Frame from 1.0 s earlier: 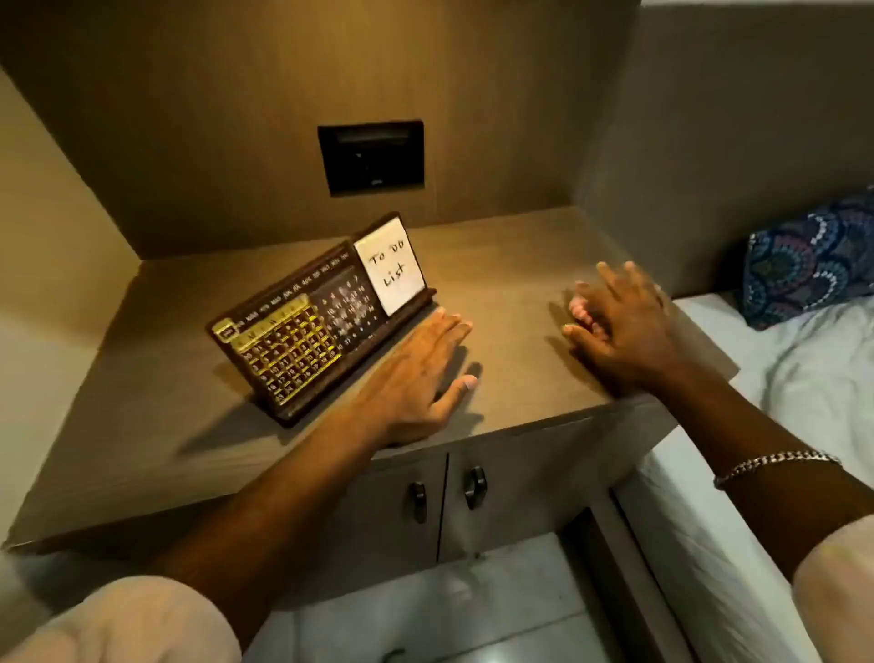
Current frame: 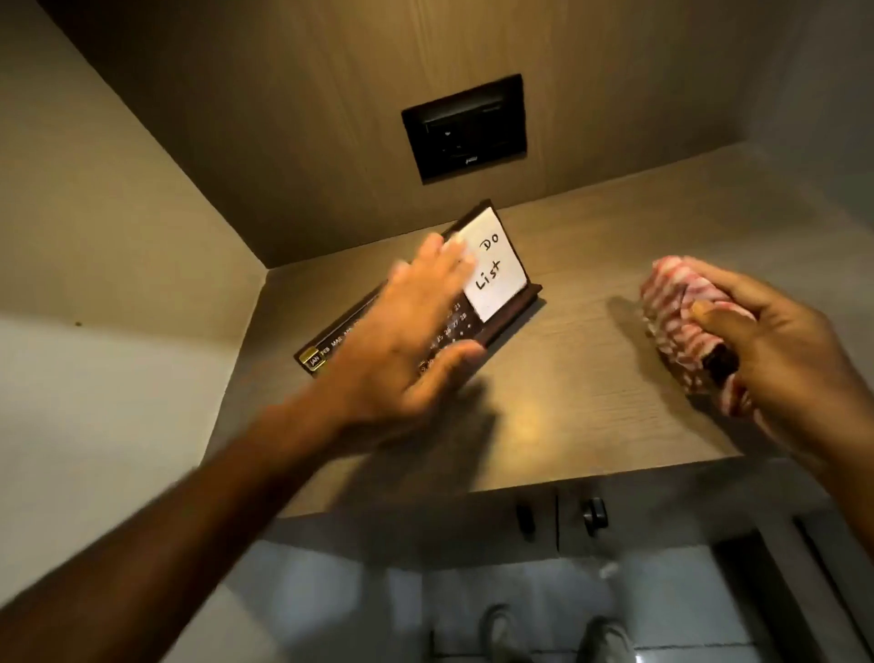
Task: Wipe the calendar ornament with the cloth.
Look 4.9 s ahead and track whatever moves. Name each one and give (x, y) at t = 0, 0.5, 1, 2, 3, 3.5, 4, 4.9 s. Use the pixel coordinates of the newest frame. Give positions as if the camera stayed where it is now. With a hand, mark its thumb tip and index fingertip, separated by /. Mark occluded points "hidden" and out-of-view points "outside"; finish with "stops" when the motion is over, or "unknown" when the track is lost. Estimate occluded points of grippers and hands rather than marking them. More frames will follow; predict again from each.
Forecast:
red and white checked cloth: (687, 325) (501, 314) (430, 315) (454, 304) (459, 316) (479, 323) hidden hidden
wooden desk calendar with to-do list note: (444, 312) (429, 314) (434, 316) (449, 317) (450, 317) (458, 321) (465, 321) (462, 329)
left hand: (476, 343)/(463, 251) (400, 327)/(409, 242) (400, 328)/(416, 246) (411, 335)/(428, 247) (400, 376)/(427, 248) (405, 378)/(435, 252) (412, 375)/(444, 252) (414, 377)/(446, 254)
right hand: (698, 299)/(680, 257) (512, 301)/(511, 270) (426, 313)/(441, 286) (450, 287)/(458, 264) (461, 320)/(464, 298) (482, 354)/(474, 330) (480, 351)/(491, 327) (473, 382)/(471, 352)

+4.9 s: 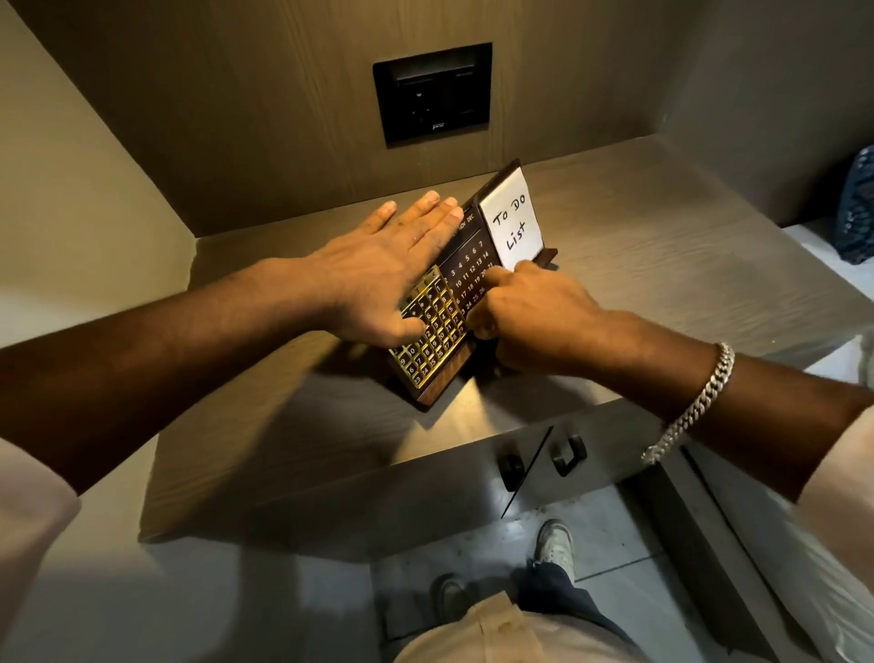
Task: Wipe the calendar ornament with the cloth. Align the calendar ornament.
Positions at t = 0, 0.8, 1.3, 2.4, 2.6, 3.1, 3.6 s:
red and white checked cloth: hidden hidden (476, 267) (681, 262) (700, 260) (764, 272) (764, 272)
wooden desk calendar with to-do list note: (457, 287) (465, 285) (460, 292) (486, 278) (499, 276) (513, 280) (474, 222)
left hand: (434, 328)/(459, 205) (442, 327)/(468, 200) (454, 314)/(470, 202) (475, 307)/(469, 189) (480, 306)/(475, 190) (464, 318)/(364, 271) (389, 282)/(401, 276)
right hand: (480, 334)/(471, 308) (485, 333)/(479, 325) (480, 270)/(476, 237) (675, 245)/(663, 232) (711, 269)/(697, 262) (656, 269)/(659, 204) (568, 187)/(532, 211)

